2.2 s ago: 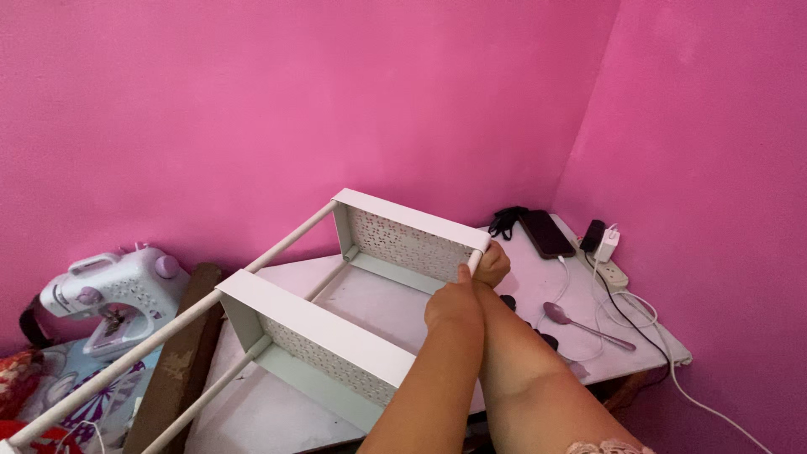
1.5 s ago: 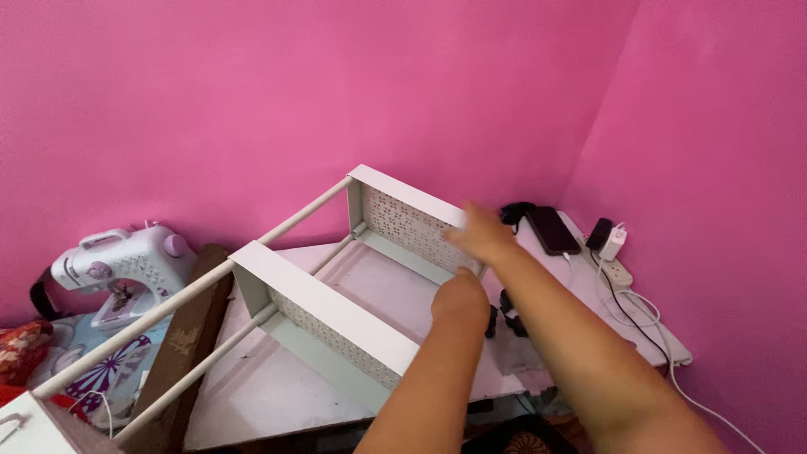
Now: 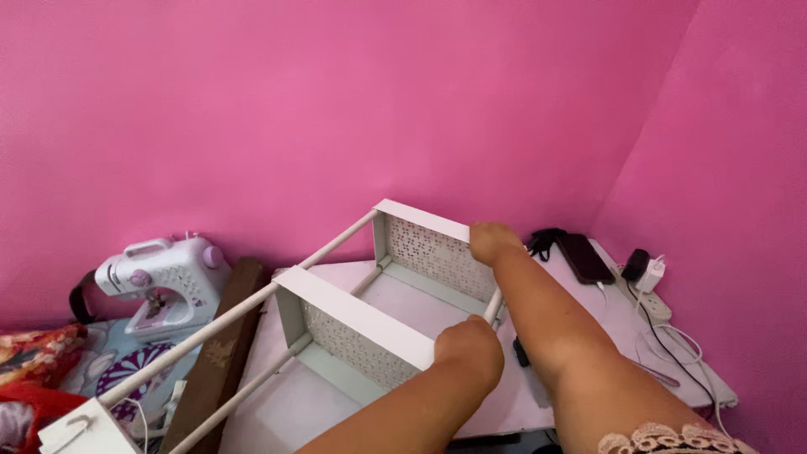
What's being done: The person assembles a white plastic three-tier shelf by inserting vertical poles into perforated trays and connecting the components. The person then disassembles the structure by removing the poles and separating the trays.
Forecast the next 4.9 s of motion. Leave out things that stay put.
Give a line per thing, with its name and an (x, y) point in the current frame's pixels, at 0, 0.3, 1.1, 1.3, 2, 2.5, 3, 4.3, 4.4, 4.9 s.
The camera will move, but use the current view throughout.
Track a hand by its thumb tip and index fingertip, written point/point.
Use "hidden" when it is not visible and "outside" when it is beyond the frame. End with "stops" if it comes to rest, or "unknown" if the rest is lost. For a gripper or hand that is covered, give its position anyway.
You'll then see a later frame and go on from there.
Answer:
white plastic three-tier shelf: (353, 338) (353, 331) (346, 343) (343, 340) (349, 343) (346, 334) (332, 335) (336, 336) (338, 338) (354, 335)
left hand: (482, 354)/(472, 336) (485, 342)/(473, 340) (477, 342)/(465, 309) (511, 392)/(501, 342) (441, 403)/(416, 386) (440, 390)/(426, 382) (488, 386)/(483, 371) (467, 363)/(465, 358) (469, 365)/(466, 356) (534, 324)/(535, 298)
right hand: (480, 240)/(478, 236) (471, 248)/(483, 232) (508, 343)/(515, 311) (505, 372)/(502, 341) (472, 405)/(454, 373) (474, 374)/(473, 348) (497, 322)/(518, 292) (495, 318)/(511, 297) (497, 316)/(512, 298) (525, 267)/(536, 248)

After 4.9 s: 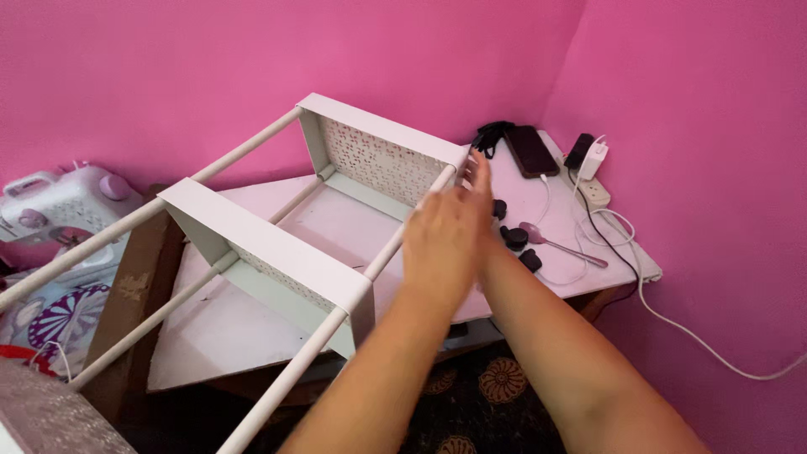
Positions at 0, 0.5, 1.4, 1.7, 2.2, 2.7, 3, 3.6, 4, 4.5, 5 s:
white plastic three-tier shelf: (265, 262) (271, 263) (271, 266) (266, 264) (251, 265) (265, 260) (289, 251) (306, 256) (314, 253) (308, 220) (280, 128)
left hand: (458, 230)/(458, 203) (432, 213)/(419, 220) (427, 221)/(422, 223) (426, 222)/(420, 222) (388, 297)/(360, 234) (355, 301)/(343, 298) (375, 287)/(371, 278) (391, 311)/(370, 301) (444, 366)/(439, 341) (407, 342)/(381, 321) (367, 294)/(318, 256)
right hand: (458, 174)/(472, 154) (438, 162)/(445, 143) (450, 162)/(449, 144) (465, 148)/(453, 145) (451, 185)/(471, 147) (408, 212)/(395, 219) (419, 200)/(407, 207) (447, 248)/(428, 233) (389, 293)/(400, 264) (364, 242)/(374, 231) (377, 115)/(369, 116)

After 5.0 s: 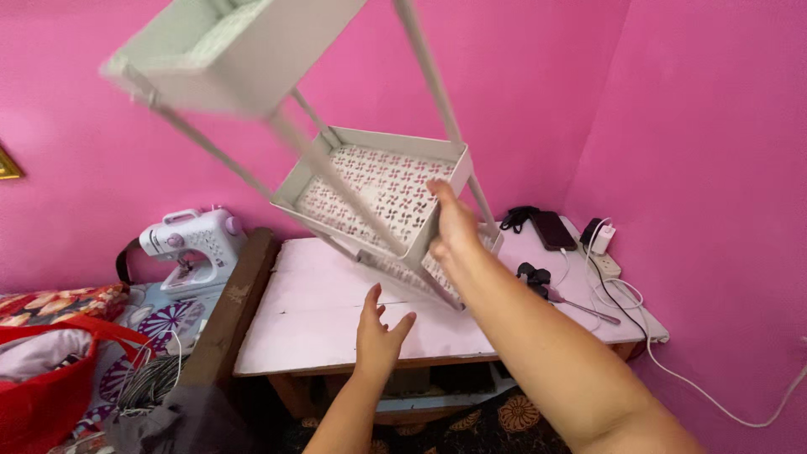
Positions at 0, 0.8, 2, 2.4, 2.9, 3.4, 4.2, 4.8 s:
white plastic three-tier shelf: (372, 189) (372, 190) (362, 191) (352, 193) (351, 193) (361, 189) (382, 174) (377, 181)
left hand: (412, 316)/(376, 286) (424, 348)/(419, 325) (427, 341)/(424, 330) (429, 334)/(426, 325) (428, 333)/(427, 324) (361, 319)/(327, 315) (316, 316)/(315, 305) (315, 320)/(312, 307)
right hand: (432, 185)/(425, 186) (452, 251)/(439, 237) (429, 297)/(424, 297) (429, 307)/(428, 305) (428, 309)/(430, 306) (443, 299)/(447, 297) (455, 278)/(457, 281) (454, 281)/(456, 287)

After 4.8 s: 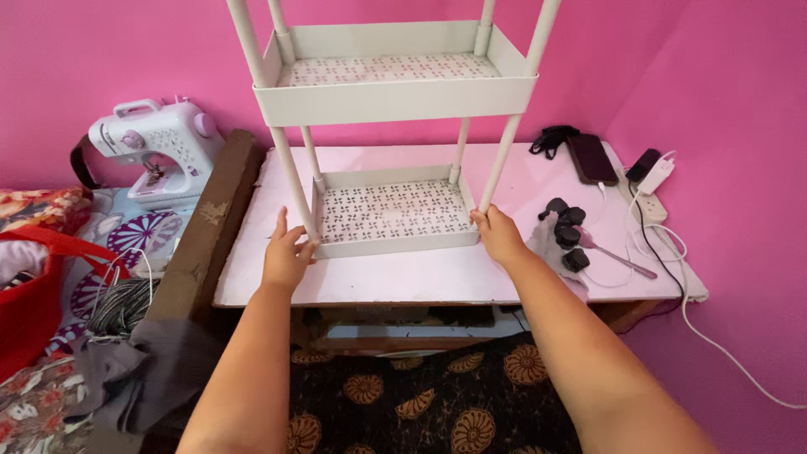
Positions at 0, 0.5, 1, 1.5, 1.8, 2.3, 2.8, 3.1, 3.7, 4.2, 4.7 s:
white plastic three-tier shelf: (393, 81) (377, 82) (362, 74) (354, 69) (340, 73) (329, 76) (340, 76) (342, 77) (368, 71) (369, 70) (387, 78)
left hand: (314, 243)/(310, 229) (314, 231)/(284, 220) (462, 140)/(433, 100) (459, 117)/(451, 115) (467, 120)/(451, 122) (467, 103)/(452, 97) (466, 115)/(453, 114) (467, 119)/(454, 113) (459, 131)/(452, 112) (469, 133)/(451, 109) (376, 116)/(374, 96)
right hand: (473, 212)/(474, 218) (458, 228)/(459, 233) (503, 132)/(504, 116) (471, 25)/(449, 43) (474, 24)/(451, 46) outside outside outside (455, 48)/(435, 69) (485, 59)/(446, 58) (504, 84)/(486, 89)

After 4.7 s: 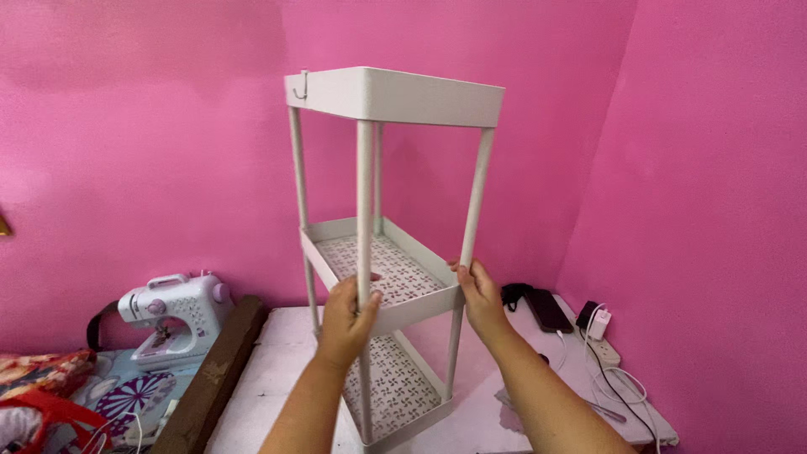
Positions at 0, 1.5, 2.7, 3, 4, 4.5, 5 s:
left hand: (375, 295)/(374, 280) (439, 288)/(430, 281) (439, 281)/(433, 292) (439, 279)/(432, 279) (440, 273)/(433, 274) (448, 306)/(428, 293) (436, 303)/(426, 309)
right hand: (462, 268)/(451, 269) (444, 287)/(419, 289) (445, 287)/(420, 290) (424, 302)/(414, 286) (441, 291)/(415, 290) (461, 274)/(450, 254) (444, 233)/(428, 254)

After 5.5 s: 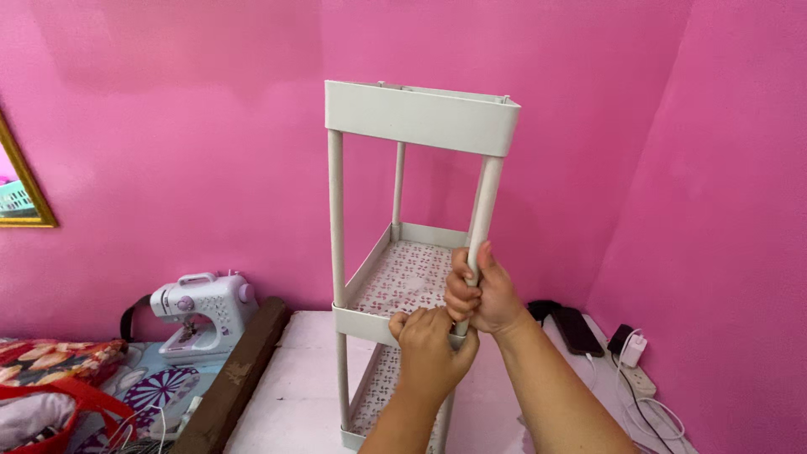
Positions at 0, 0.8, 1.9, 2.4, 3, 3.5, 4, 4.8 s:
white plastic three-tier shelf: (410, 282) (414, 281) (413, 280) (409, 274) (410, 274) (410, 277) (381, 281) (376, 280)
left hand: (470, 332)/(453, 332) (474, 343)/(460, 336) (470, 346)/(446, 336) (459, 330)/(438, 330) (420, 331)/(397, 329) (346, 321)/(343, 298) (372, 320)/(320, 287) (453, 328)/(435, 322)
right hand: (494, 238)/(473, 278) (470, 257)/(472, 291) (480, 264)/(463, 295) (483, 241)/(464, 275) (450, 289)/(446, 272) (504, 261)/(511, 254) (443, 308)/(444, 302) (426, 257)/(430, 291)

